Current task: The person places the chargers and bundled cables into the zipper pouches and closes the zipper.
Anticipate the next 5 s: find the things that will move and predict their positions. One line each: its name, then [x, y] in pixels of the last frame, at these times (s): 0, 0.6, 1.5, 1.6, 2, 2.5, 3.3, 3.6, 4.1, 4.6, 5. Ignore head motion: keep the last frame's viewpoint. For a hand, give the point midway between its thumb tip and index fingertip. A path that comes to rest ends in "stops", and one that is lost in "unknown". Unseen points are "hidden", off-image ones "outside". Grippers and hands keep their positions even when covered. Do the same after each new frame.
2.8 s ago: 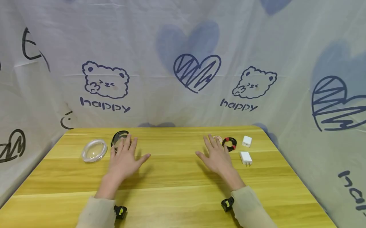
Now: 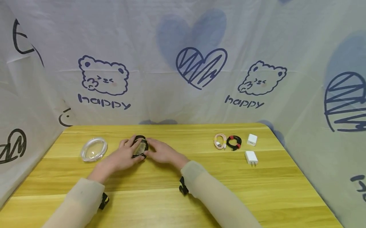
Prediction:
black zipper pouch with clear window: [140, 147] [153, 153] [174, 167] [174, 168] [174, 169] [174, 167] [171, 165] stops
left hand: [144, 145] [155, 149] [177, 164] [178, 166] [180, 165] [179, 163] stops
right hand: [146, 142] [158, 146] [180, 161] [180, 162] [186, 162] [210, 140] [229, 136] stops

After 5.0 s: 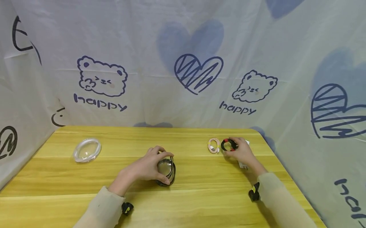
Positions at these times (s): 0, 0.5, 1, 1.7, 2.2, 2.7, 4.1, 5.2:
coiled black cable with red ties: [228, 146] [217, 141] [199, 145] [181, 161] [176, 166] [174, 167] [169, 170] [170, 170]
left hand: [172, 166] [172, 165] [173, 163] [172, 160] [170, 159] [162, 158] stops
right hand: [223, 143] [214, 140] [196, 144] [178, 158] [171, 164] [170, 164] [167, 164] [167, 169]

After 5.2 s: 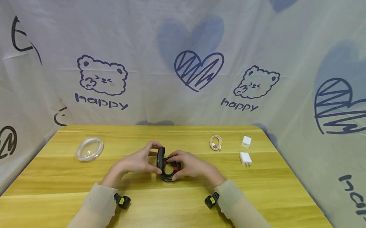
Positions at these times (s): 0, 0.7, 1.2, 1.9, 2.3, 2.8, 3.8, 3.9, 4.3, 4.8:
white wall charger: [245, 158] [245, 158] [245, 158] [245, 158] [245, 158] [246, 158] [235, 152] [233, 151] [221, 147] [203, 148]
right hand: [169, 167] [172, 160] [191, 147] [228, 142] [240, 150] [239, 155] [231, 148] [228, 147] [217, 144] [200, 145]

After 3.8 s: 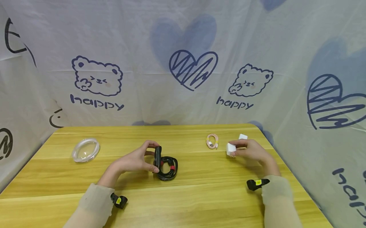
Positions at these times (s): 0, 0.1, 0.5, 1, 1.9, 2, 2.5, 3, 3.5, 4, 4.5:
white wall charger: [231, 149] [229, 148] [217, 145] [199, 146] [168, 158] [167, 160] [166, 163] stops
right hand: [227, 146] [224, 145] [213, 142] [197, 143] [166, 156] [164, 157] [163, 161] [168, 152] [175, 146] [172, 152] [173, 154]

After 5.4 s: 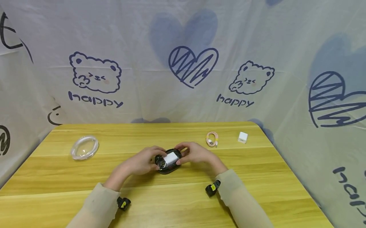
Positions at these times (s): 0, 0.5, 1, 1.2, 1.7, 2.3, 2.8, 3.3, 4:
left hand: [163, 159] [165, 160] [163, 161] [163, 163] [164, 164] [165, 164] [166, 164] stops
right hand: [175, 154] [174, 155] [176, 153] [176, 150] [176, 156] [179, 159] stops

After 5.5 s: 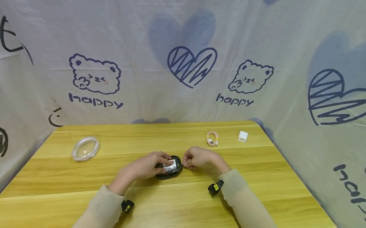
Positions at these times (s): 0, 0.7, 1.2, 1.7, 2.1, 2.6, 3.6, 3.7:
right hand: [184, 163] [181, 159] [182, 160] [183, 162] [183, 162] [179, 157] [181, 164] [180, 164]

